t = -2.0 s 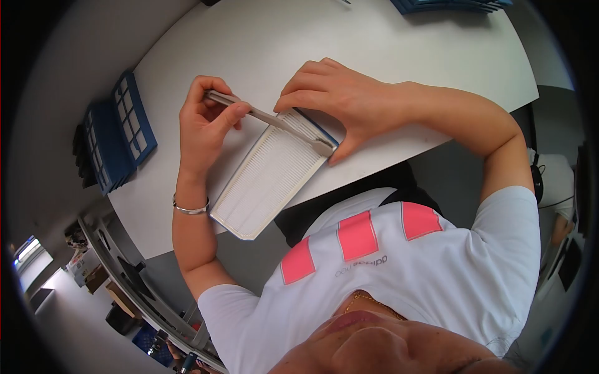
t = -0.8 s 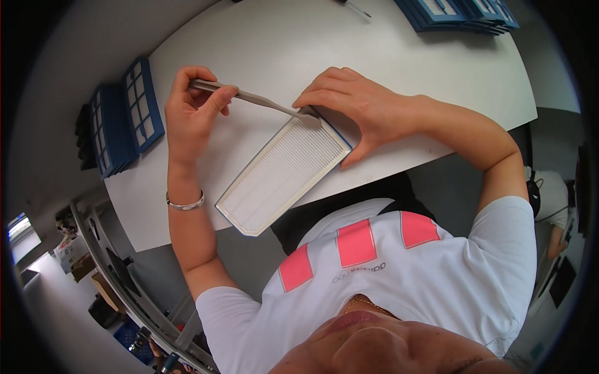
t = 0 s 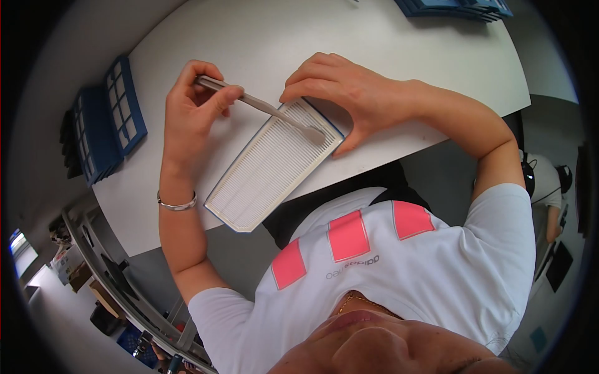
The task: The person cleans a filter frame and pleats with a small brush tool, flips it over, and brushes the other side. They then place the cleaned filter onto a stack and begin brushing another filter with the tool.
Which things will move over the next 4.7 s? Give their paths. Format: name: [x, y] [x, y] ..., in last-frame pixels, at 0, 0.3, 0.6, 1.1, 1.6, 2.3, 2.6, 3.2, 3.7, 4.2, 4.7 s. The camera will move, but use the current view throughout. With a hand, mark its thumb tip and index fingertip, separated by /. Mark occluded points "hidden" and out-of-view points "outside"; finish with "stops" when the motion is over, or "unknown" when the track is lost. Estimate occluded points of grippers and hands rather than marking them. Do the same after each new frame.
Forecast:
gray toothbrush: [263, 107] [263, 107] [235, 96] [270, 115] [241, 109] [246, 100] [266, 111] [272, 114] [235, 93] [253, 98] [278, 106]
white pleated filter with blue frame: [272, 165] [274, 168] [272, 164] [275, 167] [273, 161] [279, 158] [286, 164] [284, 158] [283, 160] [280, 156] [284, 164]
left hand: [244, 90]/[226, 81] [236, 86]/[219, 79] [210, 81]/[194, 75] [250, 94]/[231, 85] [225, 92]/[208, 84] [223, 83]/[205, 77] [246, 89]/[228, 82] [257, 99]/[236, 88] [212, 80]/[193, 76] [231, 80]/[214, 76] [262, 93]/[242, 85]

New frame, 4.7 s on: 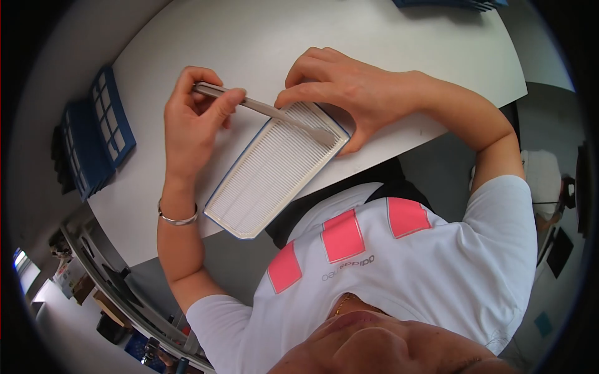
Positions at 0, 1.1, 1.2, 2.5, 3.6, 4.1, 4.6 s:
gray toothbrush: [266, 109] [222, 90] [234, 88] [222, 101] [249, 114] [254, 115] [227, 101]
white pleated filter with blue frame: [276, 169] [271, 162] [271, 163] [268, 155] [279, 160] [279, 158] [277, 162]
left hand: [248, 97]/[227, 89] [190, 84]/[170, 79] [210, 85]/[188, 78] [204, 90]/[186, 86] [228, 98]/[210, 91] [234, 98]/[215, 92] [203, 88]/[186, 84]
right hand: [338, 144]/[285, 106] [333, 138]/[277, 91] [334, 138]/[276, 89] [334, 133]/[285, 88] [340, 135]/[281, 101] [337, 132]/[285, 96] [335, 144]/[281, 103]

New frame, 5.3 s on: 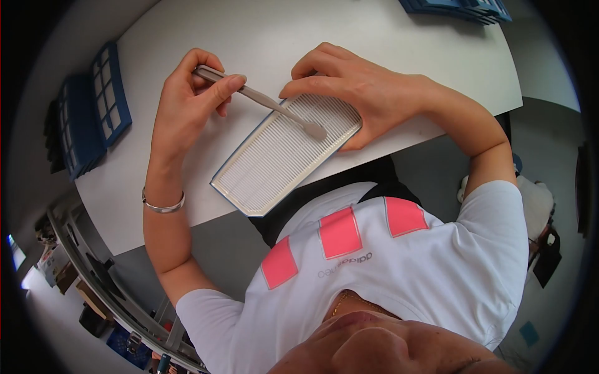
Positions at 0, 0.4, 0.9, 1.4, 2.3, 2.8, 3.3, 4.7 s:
gray toothbrush: [262, 99] [273, 105] [259, 100] [228, 88] [260, 107] [268, 108] [215, 86] [228, 93]
white pleated filter with blue frame: [286, 151] [289, 154] [287, 149] [286, 148] [292, 154] [291, 150] [290, 142] [294, 138]
left hand: [245, 78]/[225, 73] [258, 84]/[236, 78] [246, 82]/[222, 76] [209, 71]/[191, 67] [248, 85]/[227, 78] [250, 88]/[227, 80] [197, 70]/[179, 66] [207, 74]/[188, 69]
right hand: [342, 139]/[290, 95] [344, 137]/[288, 99] [343, 133]/[289, 92] [343, 133]/[289, 94] [348, 137]/[294, 98] [347, 132]/[292, 93] [349, 124]/[295, 84] [344, 127]/[295, 82]

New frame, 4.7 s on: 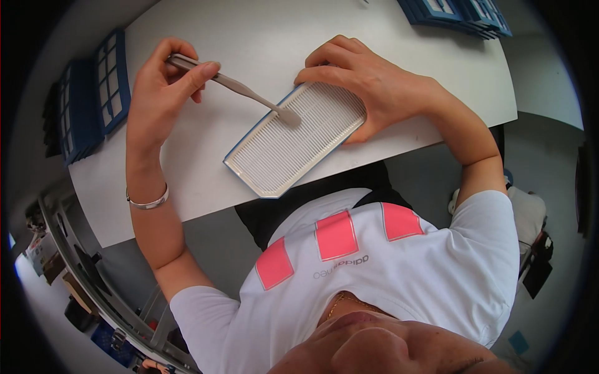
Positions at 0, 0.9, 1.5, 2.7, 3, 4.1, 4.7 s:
gray toothbrush: [236, 87] [253, 80] [270, 89] [281, 88] [284, 89] [208, 69] [214, 59]
white pleated filter with blue frame: [296, 137] [304, 116] [304, 116] [304, 116] [304, 116] [294, 119] [298, 100]
left hand: [218, 66]/[198, 60] [229, 60]/[212, 57] [237, 61]/[219, 58] [244, 59]/[226, 55] [240, 60]/[223, 55] [187, 57]/[168, 58] [188, 53]/[172, 55]
right hand: [346, 129]/[302, 82] [422, 339]/[438, 286] [396, 346]/[402, 330] [337, 318]/[352, 319] [320, 301]/[324, 313] [336, 131]/[284, 75] [338, 122]/[304, 56]

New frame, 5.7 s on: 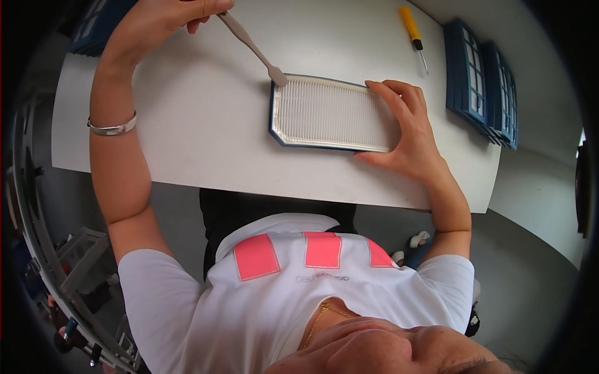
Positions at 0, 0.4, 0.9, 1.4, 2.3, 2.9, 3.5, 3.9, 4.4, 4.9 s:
gray toothbrush: [240, 33] [256, 37] [267, 33] [269, 56] [264, 45] [268, 53] [285, 70] [278, 57] [302, 83] [302, 84]
left hand: [223, 10]/[206, 4] [253, 9]/[237, 5] outside [279, 30]/[271, 21] [280, 26]/[272, 22] [280, 30]/[273, 26] [303, 41]/[293, 31] [293, 36]/[287, 18] [317, 53]/[312, 24] [317, 58]/[314, 1]

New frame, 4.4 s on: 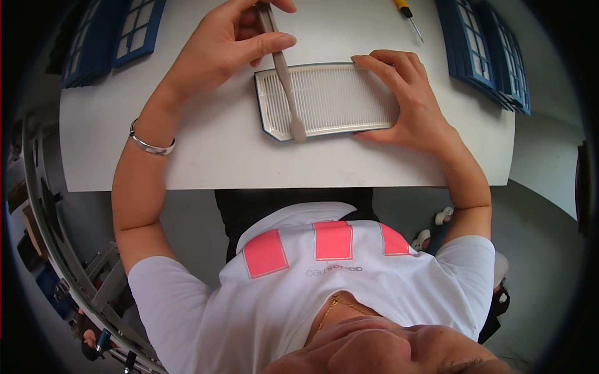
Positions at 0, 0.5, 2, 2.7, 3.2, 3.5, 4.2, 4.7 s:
gray toothbrush: [283, 71] [283, 72] [305, 94] [315, 103] [307, 84] [311, 83] [329, 94] [322, 78]
white pleated filter with blue frame: [328, 99] [326, 101] [320, 122] [319, 126] [317, 126] [316, 126] [319, 124] [316, 120]
left hand: [290, 38]/[282, 11] [290, 44]/outside [298, 73]/[288, 46] [305, 82]/[295, 53] [300, 72]/[287, 45] [298, 65]/[282, 43] [328, 79]/[299, 52] [318, 65]/[296, 40]
right hand: [366, 126]/[358, 62] [365, 124]/[357, 62] [362, 137]/[347, 77] [360, 141]/[343, 79] unknown

